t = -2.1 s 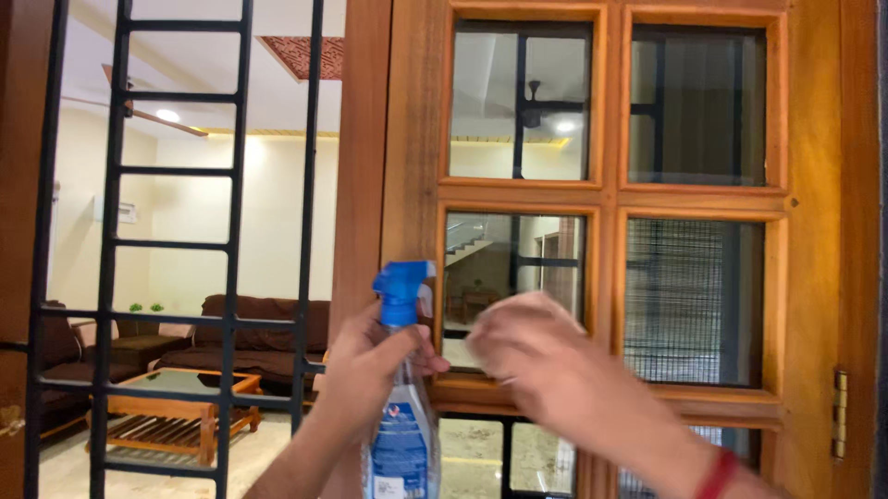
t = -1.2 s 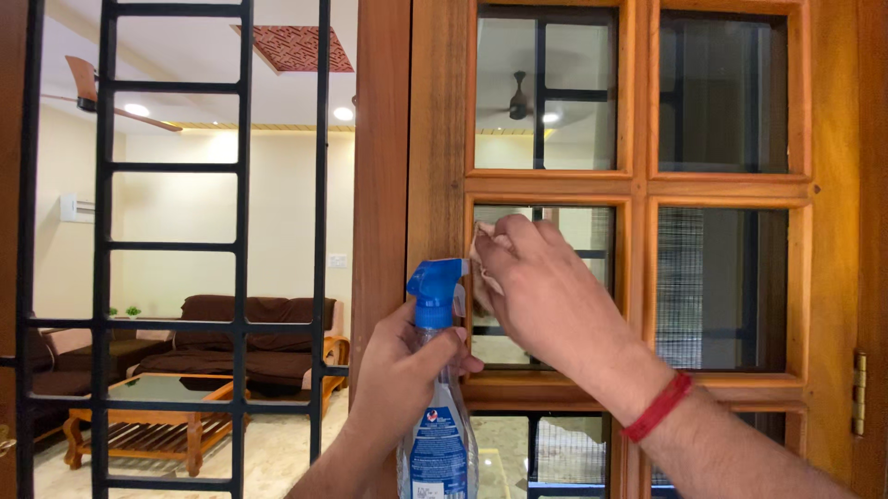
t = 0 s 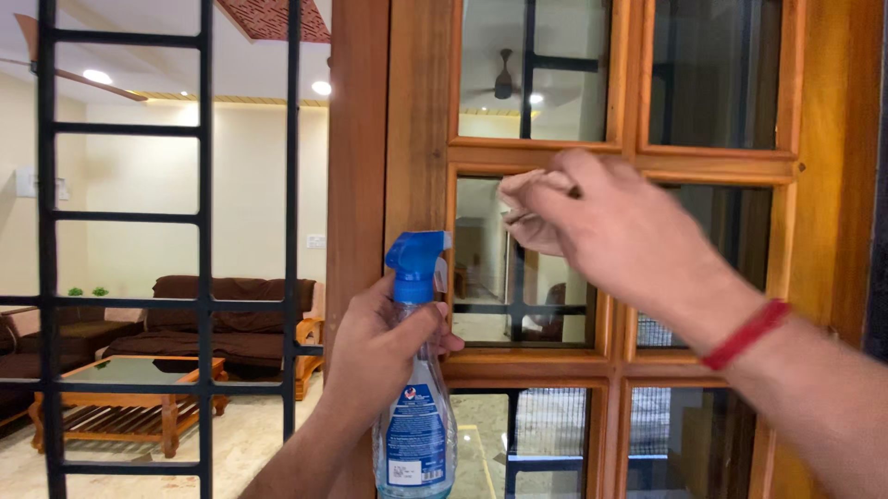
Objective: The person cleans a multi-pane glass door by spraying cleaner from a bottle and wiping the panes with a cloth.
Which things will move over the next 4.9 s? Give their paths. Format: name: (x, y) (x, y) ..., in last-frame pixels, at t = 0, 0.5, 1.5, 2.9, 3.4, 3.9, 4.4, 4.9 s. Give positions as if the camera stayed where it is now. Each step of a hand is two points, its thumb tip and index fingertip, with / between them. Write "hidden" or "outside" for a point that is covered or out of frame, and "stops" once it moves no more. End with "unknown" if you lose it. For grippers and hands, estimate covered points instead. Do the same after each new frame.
clear spray bottle with blue trigger: (415, 377) (416, 374) (414, 373) (409, 375) (413, 376) (513, 390) (557, 367) (477, 358)
pale pink cloth: (534, 211) (547, 331) (789, 458) (757, 444) (770, 287) (667, 240) (686, 265) (677, 297)
left hand: (439, 307)/(444, 294) (441, 306)/(446, 297) (435, 305)/(439, 295) (431, 306)/(436, 294) (431, 303)/(433, 289) (540, 336)/(530, 304) (587, 321)/(575, 280) (505, 309)/(489, 277)
right hand: (533, 232)/(525, 187) (532, 347)/(533, 310) (717, 426)/(713, 435) (705, 423)/(760, 438) (794, 295)/(796, 233) (648, 301)/(637, 268) (677, 317)/(669, 266) (682, 316)/(688, 276)

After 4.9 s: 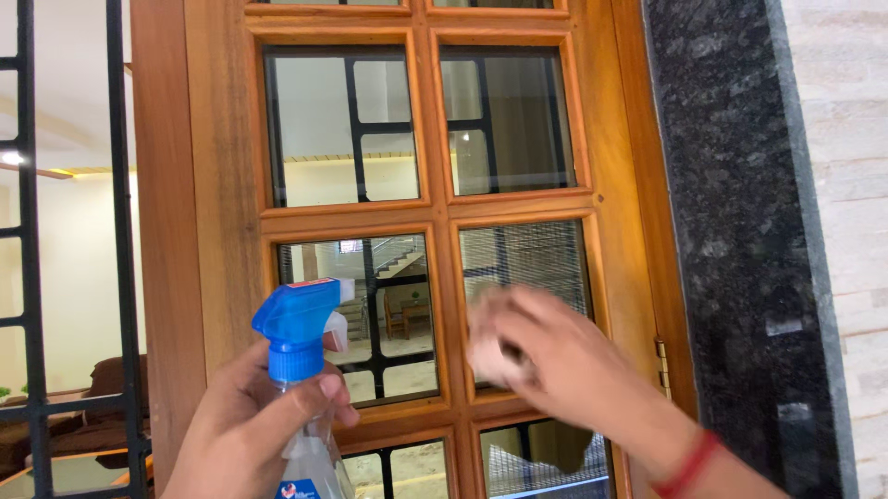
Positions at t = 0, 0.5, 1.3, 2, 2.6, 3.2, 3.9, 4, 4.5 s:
clear spray bottle with blue trigger: (302, 437) (267, 457) (201, 464) (202, 461) (217, 407) (237, 315) (226, 300) (225, 297) (223, 293)
pale pink cloth: (497, 344) (509, 374) (306, 290) (362, 360) (380, 369) (395, 303) (292, 175) (362, 192) (288, 167)
left hand: (324, 383)/(326, 349) (287, 397)/(291, 368) (225, 394)/(240, 381) (224, 396)/(235, 384) (234, 363)/(240, 355) (245, 257)/(262, 259) (221, 227)/(245, 227) stops
right hand: (507, 361)/(500, 324) (490, 384)/(479, 336) (331, 317)/(310, 292) (364, 358)/(335, 344) (395, 369)/(371, 362) (397, 316)/(378, 297) (303, 192)/(287, 167) (356, 196)/(345, 185) (310, 177)/(284, 162)

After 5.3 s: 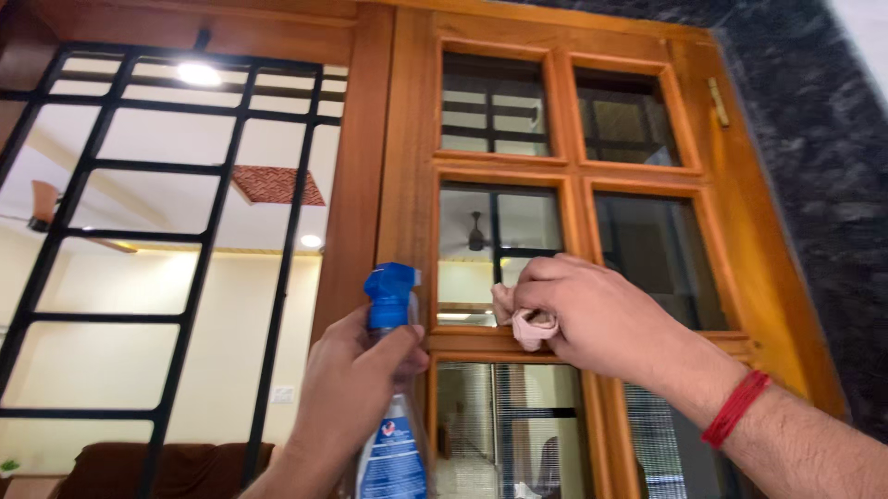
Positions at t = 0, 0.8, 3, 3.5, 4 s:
clear spray bottle with blue trigger: (391, 409) (401, 384) (451, 379) (446, 384) (447, 391)
pale pink cloth: (527, 316) (647, 307) hidden (534, 186) (465, 150)
left hand: (413, 323)/(413, 335) (433, 313)/(414, 334) (466, 291)/(467, 311) (465, 295)/(464, 301) (466, 303)/(467, 306)
right hand: (535, 321)/(520, 312) (650, 324)/(640, 292) unknown

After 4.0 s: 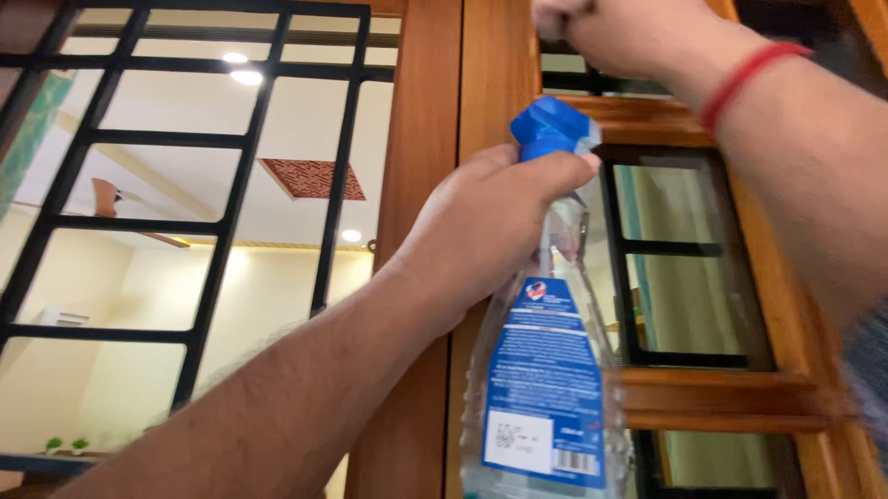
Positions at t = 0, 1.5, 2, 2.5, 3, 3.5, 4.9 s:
clear spray bottle with blue trigger: (547, 312) (489, 293) (417, 296) hidden hidden outside hidden
pale pink cloth: (552, 17) hidden outside (855, 388) outside outside hidden
left hand: (585, 162)/(574, 189) (551, 121)/(546, 201) (527, 14)/(492, 102) unknown
right hand: (589, 30)/(563, 34) outside outside/(854, 214) outside/(813, 364) outside unknown

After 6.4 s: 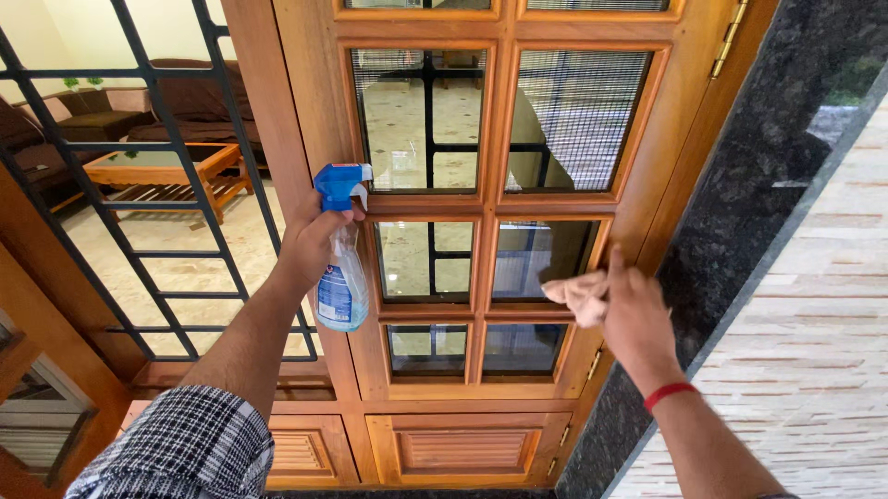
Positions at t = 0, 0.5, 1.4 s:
clear spray bottle with blue trigger: (340, 252) (346, 254) (373, 402)
pale pink cloth: (580, 295) (518, 305) (490, 392)
left hand: (342, 213)/(352, 198) (345, 220)/(356, 204) (376, 382)/(378, 362)
right hand: (600, 307)/(610, 254) (529, 328)/(533, 302) (489, 395)/(497, 386)

